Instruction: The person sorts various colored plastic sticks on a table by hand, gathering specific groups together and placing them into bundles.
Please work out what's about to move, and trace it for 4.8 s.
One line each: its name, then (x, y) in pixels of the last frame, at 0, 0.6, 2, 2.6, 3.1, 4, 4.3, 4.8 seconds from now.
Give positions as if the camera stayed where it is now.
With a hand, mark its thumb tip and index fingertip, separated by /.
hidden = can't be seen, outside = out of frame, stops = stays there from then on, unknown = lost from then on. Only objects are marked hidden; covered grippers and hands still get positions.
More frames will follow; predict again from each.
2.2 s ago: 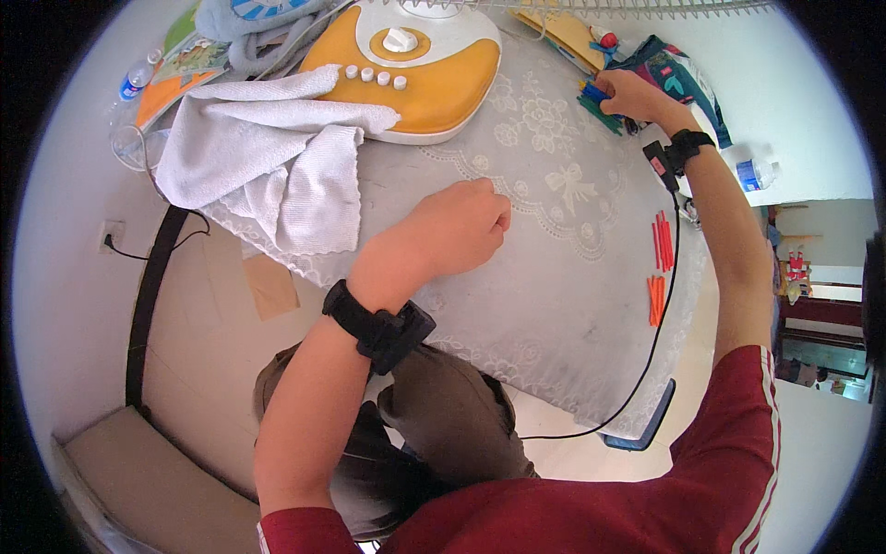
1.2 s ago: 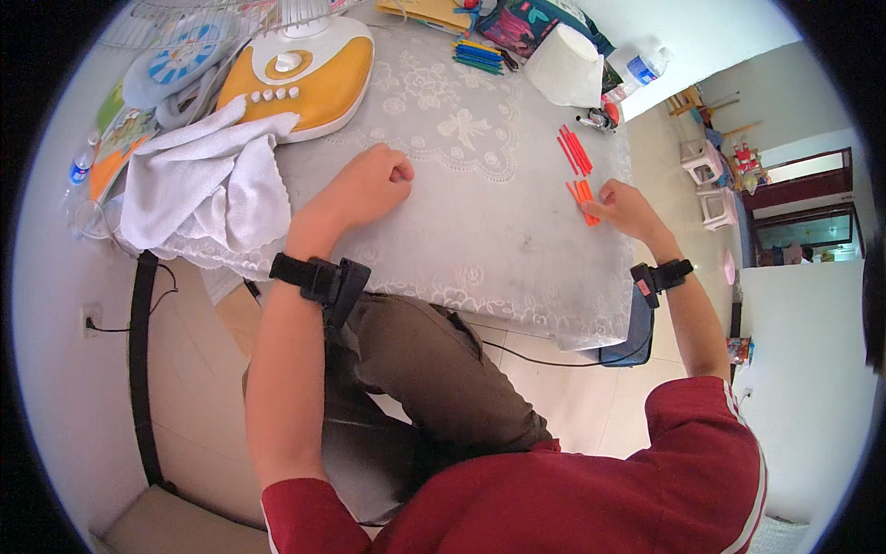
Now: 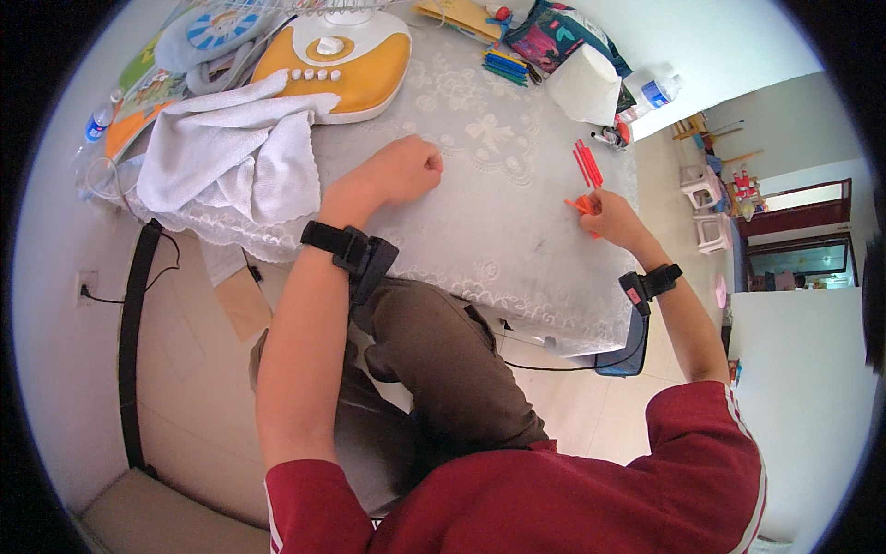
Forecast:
bunch of orange sticks: (586, 213) (578, 193) (501, 77) stops
right hand: (587, 218)/(593, 209) (580, 203)/(585, 199) (508, 81)/(512, 67) (510, 92)/(513, 89) (511, 125)/(524, 129) (585, 149)/(600, 149) (583, 172)/(595, 170) (583, 169)/(586, 159)

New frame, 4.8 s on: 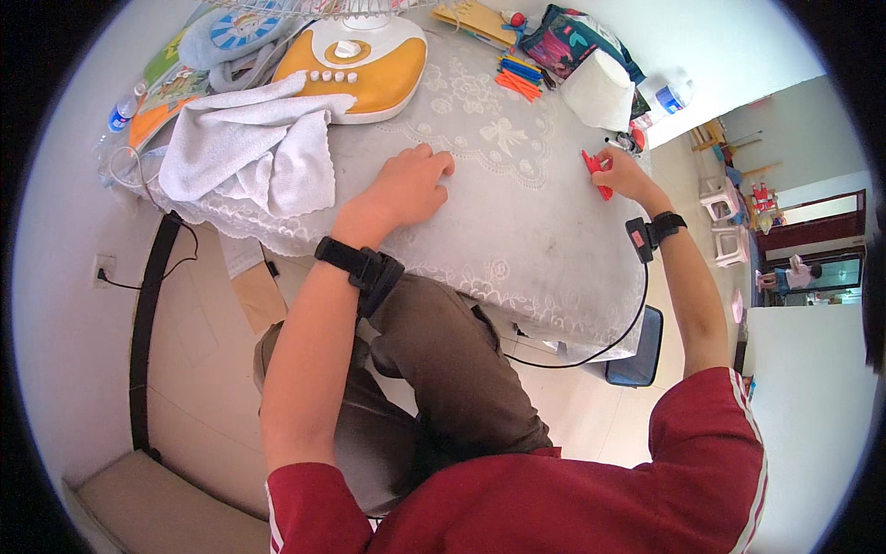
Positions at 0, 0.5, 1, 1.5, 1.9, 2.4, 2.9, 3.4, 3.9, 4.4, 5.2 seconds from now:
bunch of red sticks: (598, 175) (594, 171) (591, 168) (593, 172) (591, 170) (588, 171) (610, 184) (636, 185) (624, 188) (606, 188) (603, 164)
right hand: (597, 175)/(601, 165) (591, 177)/(599, 166) (596, 177)/(601, 174) (595, 181)/(601, 175) (593, 177)/(600, 168) (593, 174)/(595, 170) (616, 163)/(612, 164) (643, 162)/(639, 165) (606, 178)/(611, 182) (595, 194)/(602, 204) (588, 157)/(589, 174)

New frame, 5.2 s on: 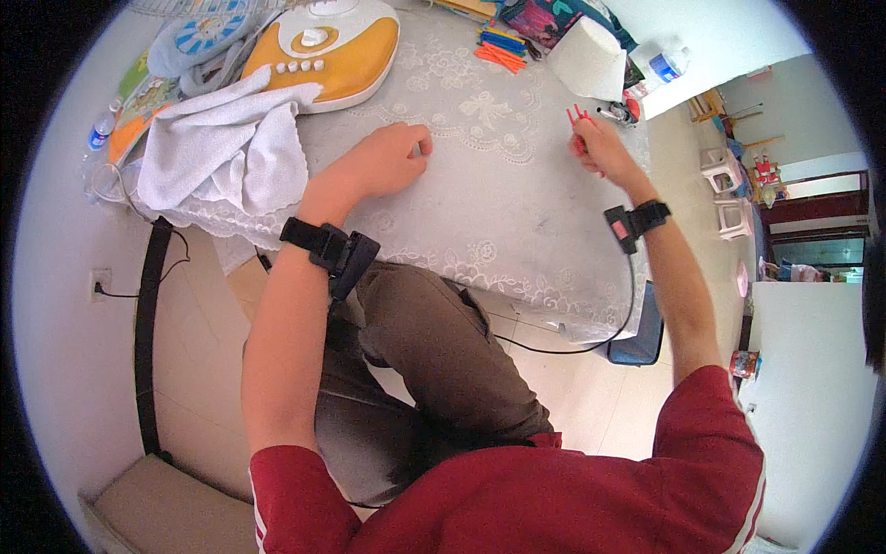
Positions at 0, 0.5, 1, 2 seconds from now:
bunch of red sticks: (586, 136) (519, 141) (403, 123) (431, 110)
left hand: (419, 160)/(421, 152) (428, 146)/(427, 152) (367, 110)/(405, 108) (412, 112)/(424, 133)
right hand: (577, 129)/(580, 147) (490, 111)/(505, 134) (370, 103)/(390, 114) (421, 98)/(427, 98)

